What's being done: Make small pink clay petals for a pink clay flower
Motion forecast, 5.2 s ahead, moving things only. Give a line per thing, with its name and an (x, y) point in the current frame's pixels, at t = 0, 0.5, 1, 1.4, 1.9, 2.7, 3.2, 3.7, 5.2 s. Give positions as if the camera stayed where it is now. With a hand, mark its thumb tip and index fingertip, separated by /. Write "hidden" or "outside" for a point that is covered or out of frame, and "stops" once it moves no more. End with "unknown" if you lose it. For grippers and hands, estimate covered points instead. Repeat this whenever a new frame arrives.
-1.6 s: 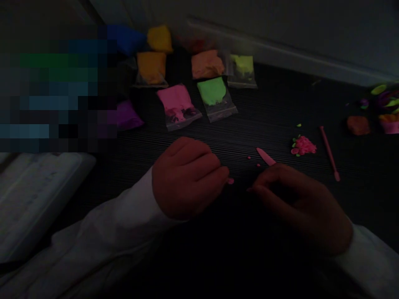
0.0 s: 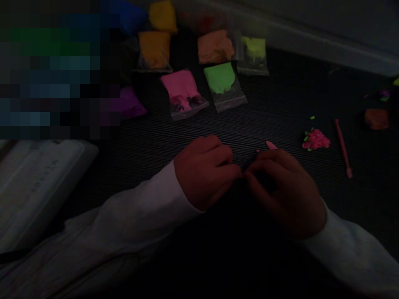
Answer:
left hand: (239, 176)/(234, 173) (239, 176)/(234, 174) (236, 177)/(236, 175) (236, 186)/(234, 183) (237, 180)/(234, 179) (239, 182)/(235, 181) (240, 185)/(236, 183) (235, 178)/(234, 176) (239, 176)/(233, 171)
right hand: (252, 179)/(247, 173) (254, 180)/(250, 175) (254, 182)/(250, 178) (258, 190)/(254, 184) (254, 186)/(251, 180) (251, 183)/(249, 177) (252, 182)/(250, 175) (283, 172)/(282, 162) (253, 187)/(241, 169)

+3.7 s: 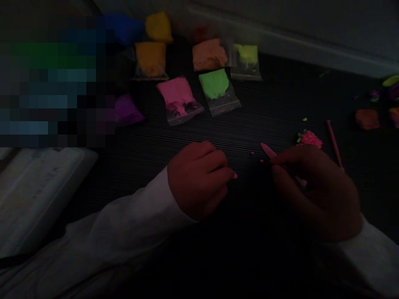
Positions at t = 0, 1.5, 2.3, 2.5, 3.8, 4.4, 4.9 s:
left hand: (230, 180)/(230, 178) (234, 179)/(229, 174) (225, 174)/(227, 169) (229, 178)/(230, 173) unknown
right hand: (276, 173)/(275, 164) (248, 189)/(236, 171) (247, 190)/(236, 173) (246, 192)/(234, 175) (279, 180)/(270, 165) (275, 186)/(266, 165) (276, 184)/(269, 162)

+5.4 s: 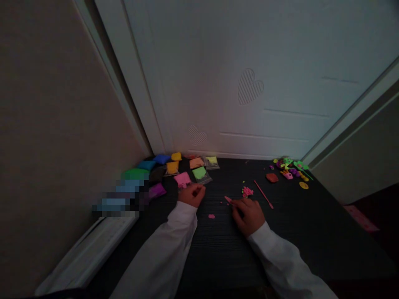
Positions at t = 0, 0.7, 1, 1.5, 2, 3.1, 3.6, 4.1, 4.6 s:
right hand: (236, 209)/(231, 201) (230, 209)/(229, 207) (230, 211)/(228, 209) (232, 212)/(228, 207) (233, 216)/(227, 209) (231, 217)/(227, 209) (232, 217)/(227, 209) (232, 218)/(227, 207) (236, 214)/(229, 203)

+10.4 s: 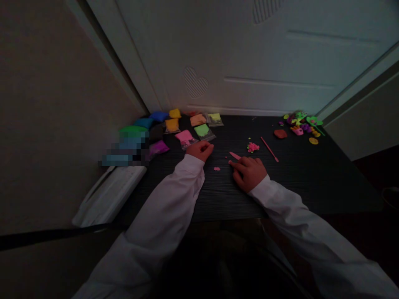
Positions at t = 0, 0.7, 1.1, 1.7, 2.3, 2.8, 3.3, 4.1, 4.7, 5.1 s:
left hand: (213, 146)/(212, 150) (213, 146)/(212, 150) (212, 146)/(210, 150) (221, 153)/(219, 153) (226, 156)/(227, 156) (225, 155)/(224, 155) stops
right hand: (236, 171)/(231, 162) (235, 171)/(230, 162) (235, 171)/(229, 162) (236, 160)/(232, 155) (235, 160)/(231, 152) (235, 164)/(230, 155) (233, 161)/(230, 157) (234, 160)/(230, 159) stops

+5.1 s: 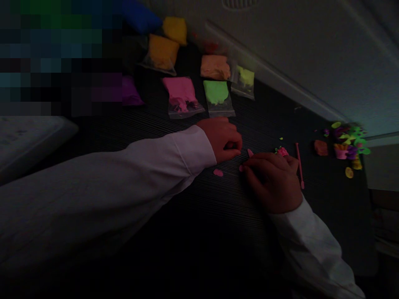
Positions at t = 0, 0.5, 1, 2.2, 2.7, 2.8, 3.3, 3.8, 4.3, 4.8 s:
small pink clay piece: (241, 168) (241, 168) (242, 168) (241, 172) (225, 175) (224, 175) (224, 175) (225, 175) (224, 175) hidden
right hand: (248, 170)/(245, 167) (248, 170)/(246, 166) (248, 171)/(246, 168) (248, 174)/(245, 170) (232, 176)/(229, 174) (231, 175)/(229, 174) (231, 176)/(229, 175) (231, 176)/(228, 173) (237, 180)/(233, 173) (231, 181)/(229, 173)

